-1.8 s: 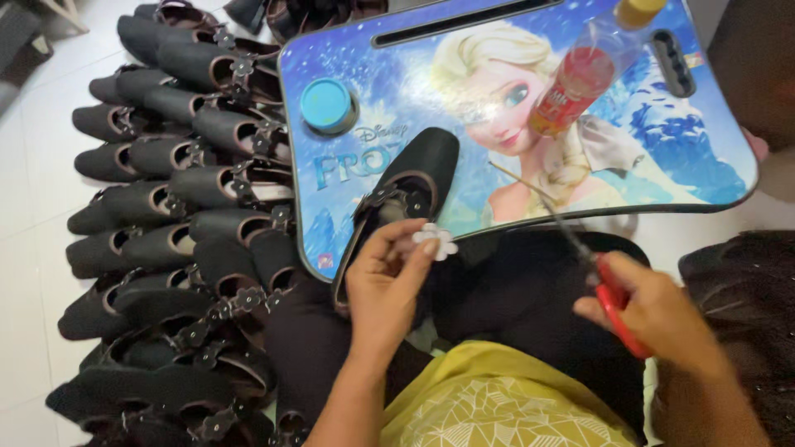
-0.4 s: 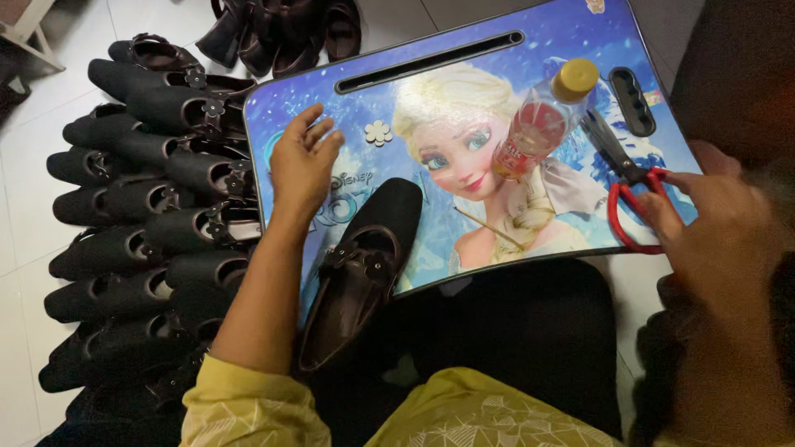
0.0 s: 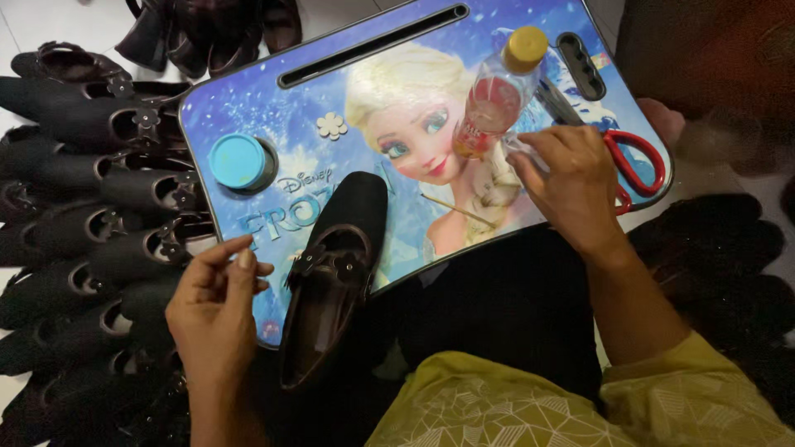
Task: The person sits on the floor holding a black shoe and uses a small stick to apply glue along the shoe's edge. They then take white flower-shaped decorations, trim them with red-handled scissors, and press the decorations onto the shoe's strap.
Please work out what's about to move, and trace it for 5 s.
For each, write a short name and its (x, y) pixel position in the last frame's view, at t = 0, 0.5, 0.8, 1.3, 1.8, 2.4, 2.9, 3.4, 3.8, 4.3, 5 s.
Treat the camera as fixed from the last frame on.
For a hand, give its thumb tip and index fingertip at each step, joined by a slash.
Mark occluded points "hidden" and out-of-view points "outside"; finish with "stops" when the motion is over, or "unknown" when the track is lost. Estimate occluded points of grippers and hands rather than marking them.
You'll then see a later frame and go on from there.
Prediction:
black shoe with flower strap: (333, 273) (334, 266) (340, 253) (359, 289) (366, 286) (379, 280) (380, 273) (377, 269) (378, 269) (362, 258) (350, 230)
small white cloth: (524, 154) (549, 176) (476, 251) (436, 221) (396, 320) (434, 239) (413, 314) (416, 291) (415, 299) (469, 302) (463, 326)
left hand: (250, 253)/(248, 237) (361, 315)/(332, 290) (374, 296)/(359, 282) (363, 330)/(360, 319) (378, 330)/(374, 306) (386, 329)/(387, 304) (392, 324)/(391, 302) (394, 320)/(393, 296) (388, 311)/(384, 290) (380, 290)/(377, 270) (394, 242)/(390, 218)
right hand: (517, 163)/(525, 145) (555, 152)/(554, 143) (485, 233)/(476, 216) (457, 215)/(451, 198) (403, 272)/(398, 263) (444, 202)/(444, 193) (413, 264)/(406, 253) (417, 250)/(416, 242) (421, 272)/(415, 260) (471, 284)/(466, 274) (450, 315)/(446, 303)

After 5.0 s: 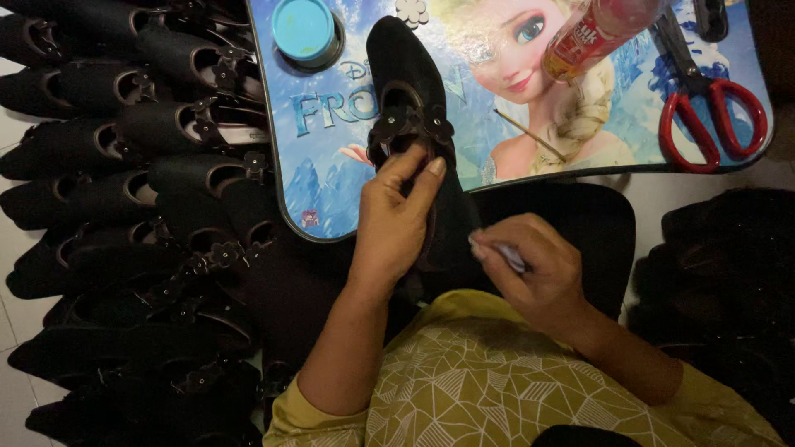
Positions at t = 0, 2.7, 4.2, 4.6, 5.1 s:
black shoe with flower strap: (414, 130) (604, 252) hidden hidden hidden
small white cloth: (507, 256) hidden (407, 218) (431, 208) (561, 180)
black shoe with flower strap: hidden hidden outside outside (212, 393)
left hand: (442, 164)/(441, 139) (285, 241)/(265, 221) outside outside (151, 433)/(165, 418)
right hand: (480, 252)/(480, 239) (520, 389)/(524, 363) (406, 200)/(395, 194) (429, 184)/(420, 176) (596, 127)/(590, 127)

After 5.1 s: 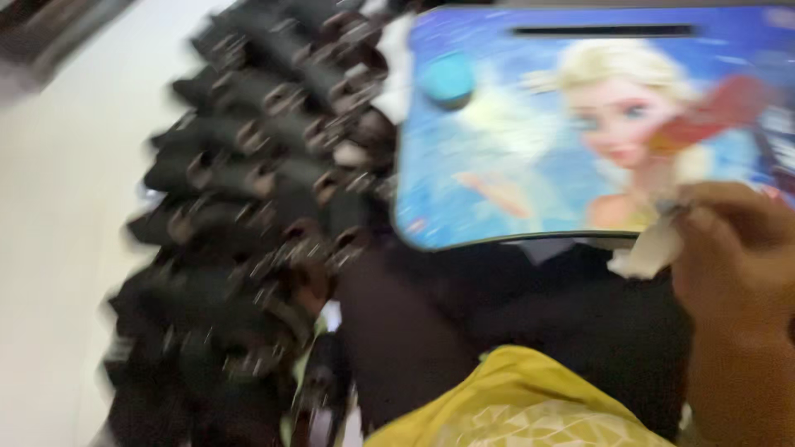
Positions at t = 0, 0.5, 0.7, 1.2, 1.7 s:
small white cloth: (648, 248) outside outside outside (757, 205)
black shoe with flower strap: (240, 393) (290, 267) (309, 217) (503, 194) (480, 198)
plastic bottle with red label and yellow cap: (711, 114) (711, 114) (711, 114) (723, 110) (723, 152)
left hand: (169, 419)/(182, 409) (251, 261)/(241, 246) (303, 245)/(295, 212) (444, 188)/(491, 182) (456, 196)/(480, 190)
right hand: (694, 204)/(685, 204) outside outside (789, 92)/outside outside/(790, 122)

